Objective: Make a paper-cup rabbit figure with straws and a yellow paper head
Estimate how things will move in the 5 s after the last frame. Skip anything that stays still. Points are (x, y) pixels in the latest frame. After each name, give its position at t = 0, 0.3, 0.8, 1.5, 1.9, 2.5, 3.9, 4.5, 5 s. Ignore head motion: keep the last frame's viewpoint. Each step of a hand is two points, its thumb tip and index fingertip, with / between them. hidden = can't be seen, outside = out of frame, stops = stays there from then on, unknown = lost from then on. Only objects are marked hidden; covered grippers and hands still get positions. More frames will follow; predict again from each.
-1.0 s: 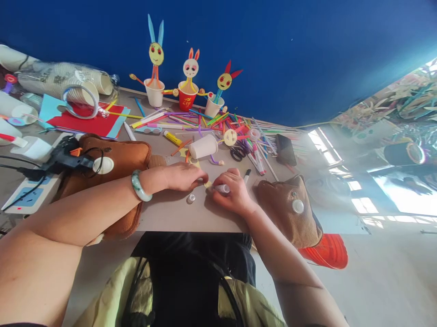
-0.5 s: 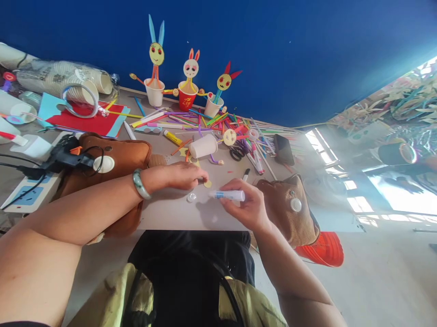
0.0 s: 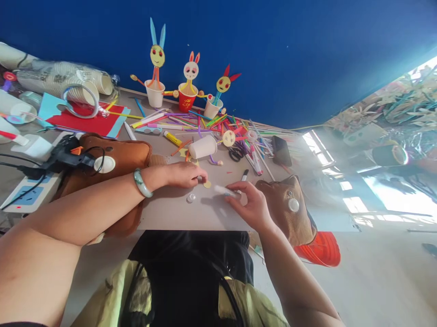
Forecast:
white glue tube: (225, 191) (223, 195) (223, 204) (223, 213) (232, 193) hidden (232, 190) stops
small yellow paper circle: (207, 184) (207, 184) (207, 184) (207, 184) (207, 184) (207, 184) (233, 148) (214, 151) (215, 154)
left hand: (197, 179)/(205, 183) (195, 179)/(205, 183) (196, 179)/(204, 184) (194, 177)/(204, 182) (194, 177)/(203, 181) (194, 177)/(203, 182) (195, 140)/(193, 144) (195, 142)/(194, 131) (203, 133)/(195, 138)
right hand: (228, 195)/(231, 190) (227, 197)/(228, 195) (216, 184)/(217, 185) (217, 226)/(220, 206) (230, 198)/(234, 195) (215, 182)/(212, 181) (233, 148)/(233, 150) (212, 150)/(214, 152) (219, 154)/(220, 157)

